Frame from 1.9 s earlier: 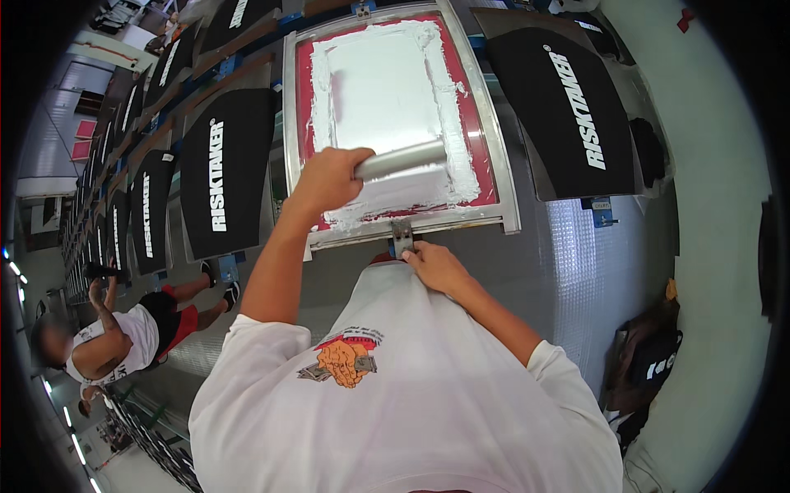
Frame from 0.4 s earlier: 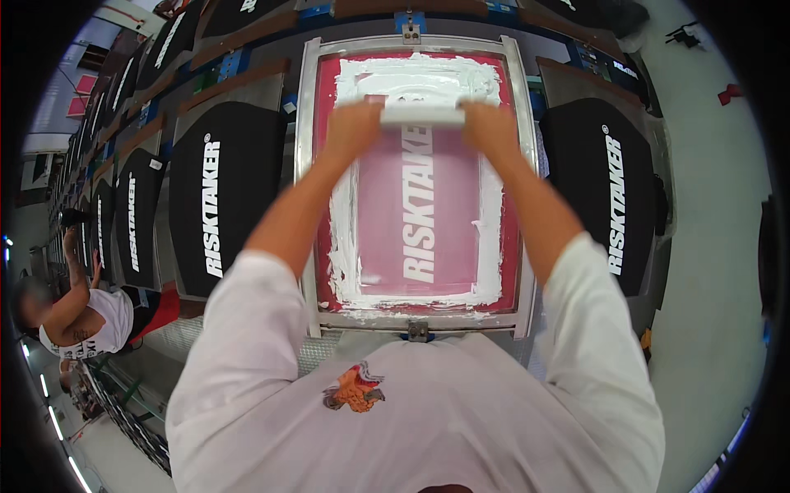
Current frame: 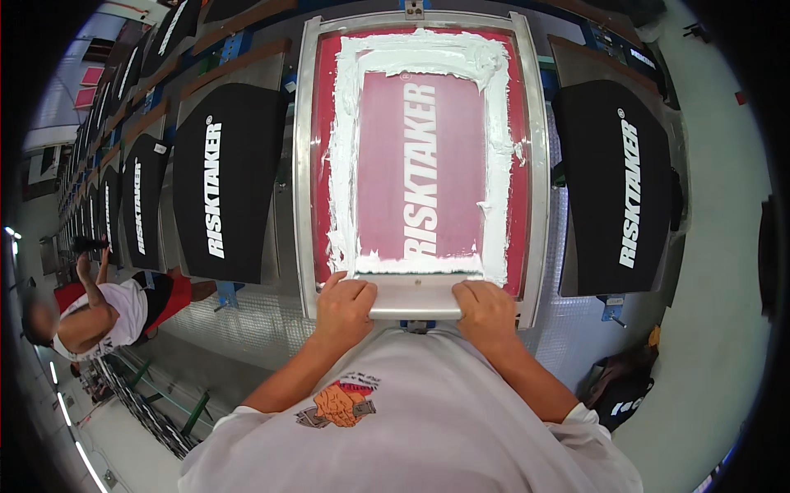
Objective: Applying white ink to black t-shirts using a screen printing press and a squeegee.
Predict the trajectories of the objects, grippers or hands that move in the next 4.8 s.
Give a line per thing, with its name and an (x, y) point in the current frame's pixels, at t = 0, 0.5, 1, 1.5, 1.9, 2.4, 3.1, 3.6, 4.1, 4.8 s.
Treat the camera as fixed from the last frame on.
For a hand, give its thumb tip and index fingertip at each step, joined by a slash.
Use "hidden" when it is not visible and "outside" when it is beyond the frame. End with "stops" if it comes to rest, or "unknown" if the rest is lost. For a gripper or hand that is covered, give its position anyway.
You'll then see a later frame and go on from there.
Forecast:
metal-framed red printing screen: (420, 163) (420, 163) (425, 165) (427, 153) (425, 156) (422, 160) (595, 179) (590, 176) (576, 178) (572, 180)
aluminum squeegee: (416, 293) (430, 47) (431, 27) (425, 215) (404, 220) (320, 194) (544, 189) (550, 194) (612, 91) (643, 119)
left hand: (361, 287)/(371, 281) (389, 58)/(391, 48) (413, 40)/(418, 19) (400, 216)/(411, 204) (393, 240)/(373, 215) (309, 194)/(309, 190) (548, 189)/(528, 180) (553, 196)/(535, 186) (599, 93)/(600, 84) (642, 99)/(651, 113)
right hand: (466, 289)/(456, 275) (473, 63)/(465, 38) (422, 335)/(426, 340) (406, 321)/(417, 317) (409, 319)/(417, 316) (541, 254)/(526, 257) (656, 266)/(638, 272) (651, 257)/(640, 258) (581, 331)/(581, 330) (579, 330)/(578, 330)

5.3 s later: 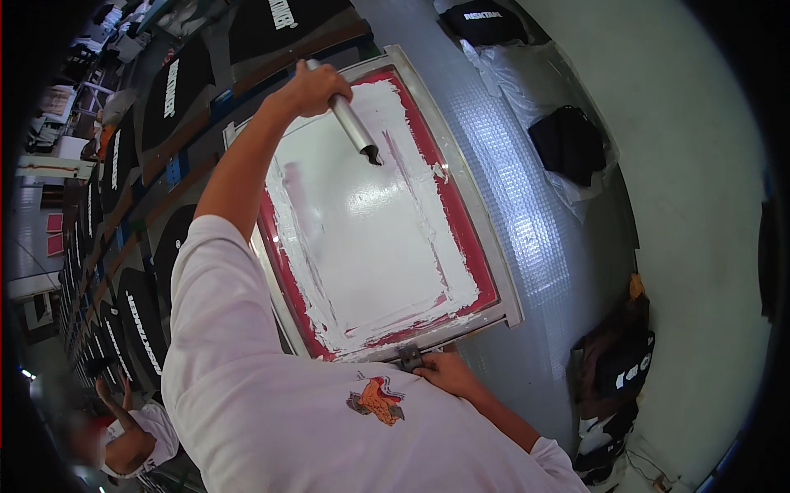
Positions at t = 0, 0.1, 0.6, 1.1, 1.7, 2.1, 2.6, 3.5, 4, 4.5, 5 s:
aluminum squeegee: (346, 116) (330, 112) (319, 105) (392, 297) (330, 152) (345, 200) (280, 292) (248, 196) (293, 147) (325, 201) (373, 166)
left hand: (326, 103)/(345, 101) (305, 110)/(321, 99) (289, 120)/(303, 99) (367, 308)/(376, 290) (296, 175)/(310, 153) (324, 204)/(332, 187) (288, 307)/(270, 302) (257, 206)/(242, 202) (294, 158)/(281, 147) (296, 210)/(310, 189) (350, 149)/(370, 151)

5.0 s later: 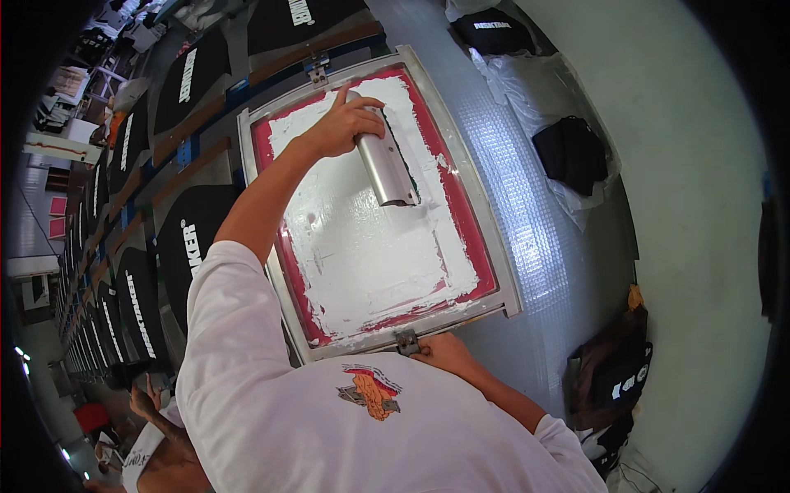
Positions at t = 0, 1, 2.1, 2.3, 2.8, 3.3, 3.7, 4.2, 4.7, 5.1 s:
aluminum squeegee: (381, 154) (403, 240) (345, 156) (385, 269) (348, 179) (357, 188) (373, 273) (393, 298) (340, 136) (396, 316)
left hand: (360, 137)/(379, 139) (384, 226)/(404, 224) (307, 170)/(322, 154) (353, 283)/(362, 267) (313, 201)/(325, 178) (330, 200)/(342, 182) (334, 300)/(346, 275) (357, 315)/(363, 300) (306, 163)/(306, 153) (346, 325)/(353, 320)
right hand: (411, 359)/(422, 353) (409, 355)/(419, 350) (413, 353)/(421, 347) (410, 349)/(417, 342) (414, 350)/(420, 342) (416, 351)/(427, 344) (405, 333)/(417, 329) (425, 289)/(418, 268) (391, 128)/(385, 124) (446, 293)/(431, 288)

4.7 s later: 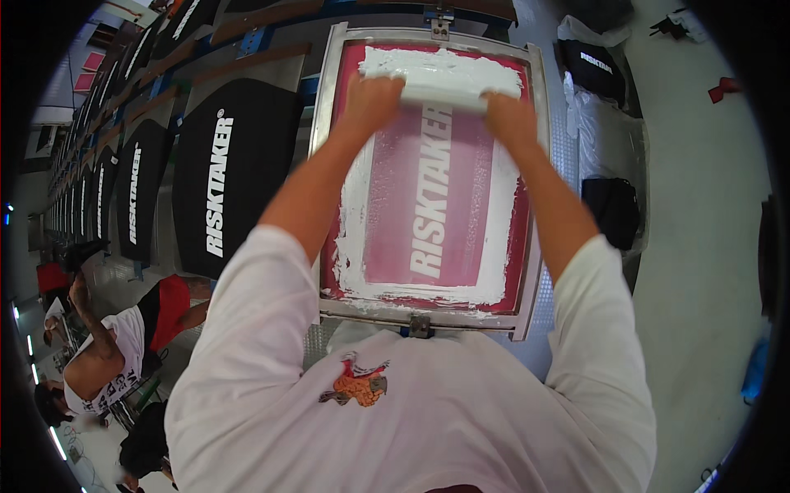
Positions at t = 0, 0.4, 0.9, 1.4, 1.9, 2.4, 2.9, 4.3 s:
metal-framed red printing screen: (428, 176) (428, 176) (428, 176) (428, 176) (428, 176) (427, 180) (434, 158) (529, 65)
aluminum squeegee: (439, 96) (422, 297) (438, 166) (439, 115) (444, 44) (439, 79) (426, 296) (484, 180)
left hand: (393, 105)/(398, 95) (369, 286)/(378, 283) (379, 167)/(385, 156) (387, 114)/(393, 108) (433, 56)/(443, 36) (431, 88)/(442, 70) (417, 297)/(424, 284) (481, 195)/(449, 176)
right hand: (492, 115)/(487, 108) (476, 294)/(465, 283) (489, 188)/(484, 176) (490, 122)/(482, 115) (483, 238)/(485, 237) (410, 335)/(416, 334) (407, 311)/(416, 300) (678, 168)/(660, 162)

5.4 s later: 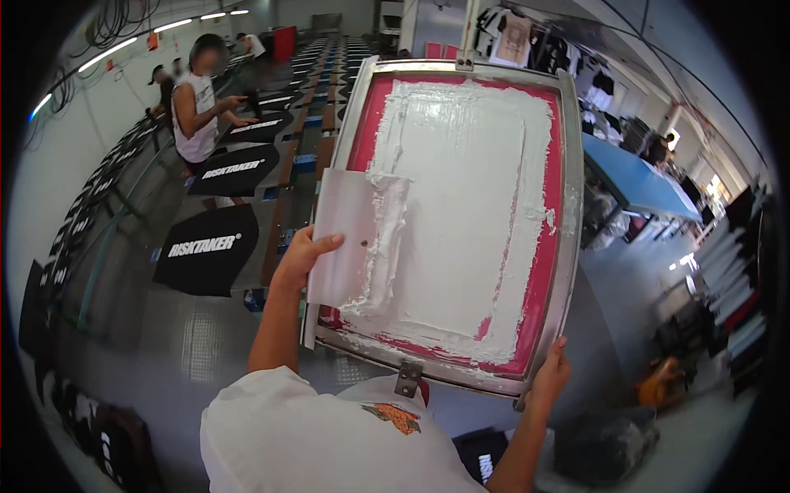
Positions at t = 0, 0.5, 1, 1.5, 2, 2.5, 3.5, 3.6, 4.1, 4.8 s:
metal-framed red printing screen: (452, 219) (445, 213) (402, 201) (310, 236) (301, 288) (297, 301) (296, 294) (296, 302) (300, 291) (297, 308)
aluminum squeegee: (357, 243) (358, 245) (325, 264) (275, 326) (297, 365) (309, 372) (302, 367) (312, 379) (259, 340) (302, 295)
left hand: (339, 238)/(341, 232) (343, 243)/(344, 233) (314, 274)/(307, 262) (274, 335)/(266, 332) (294, 370)/(288, 371) (307, 377)/(301, 381) (303, 375)/(296, 378) (310, 381)/(299, 384) (266, 339)/(249, 349) (303, 315)/(295, 298)
right hand: (562, 338)/(542, 346) (555, 328)/(536, 334) (527, 263)/(519, 285) (423, 208)/(419, 220) (362, 216)/(372, 232) (352, 221)/(363, 233) (346, 221)/(355, 232) (348, 229)/(357, 237) (422, 283)/(423, 283) (424, 308)/(424, 309)

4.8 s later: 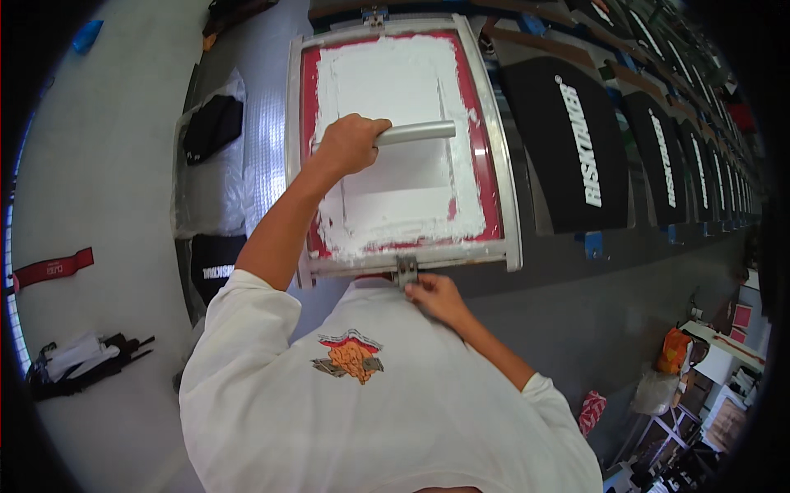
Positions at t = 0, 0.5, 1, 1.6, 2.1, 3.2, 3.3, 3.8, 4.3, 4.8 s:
metal-framed red printing screen: (396, 142) (390, 142) (390, 142) (390, 142) (390, 142) (392, 150) (390, 150) (398, 138) (395, 146) (441, 146)
aluminum squeegee: (391, 137) (399, 235) (386, 145) (391, 201) (394, 229) (386, 29) (382, 40) (403, 235) (326, 167) (329, 166)
left hand: (367, 143)/(385, 130) (373, 238)/(387, 226) (343, 155)/(347, 144) (343, 212)/(347, 203) (338, 228)/(345, 220) (374, 41)/(379, 25) (369, 51)/(374, 36) (389, 233)/(400, 219) (323, 167)/(312, 162) (319, 160)/(315, 159)
right hand: (408, 287)/(410, 287) (412, 253)/(422, 230) (433, 135)/(433, 136) (438, 188)/(435, 189) (448, 217)/(435, 206) (407, 300)/(414, 310) (402, 301)/(407, 305) (402, 275)/(404, 271) (439, 263)/(443, 266) (546, 206)/(533, 215)

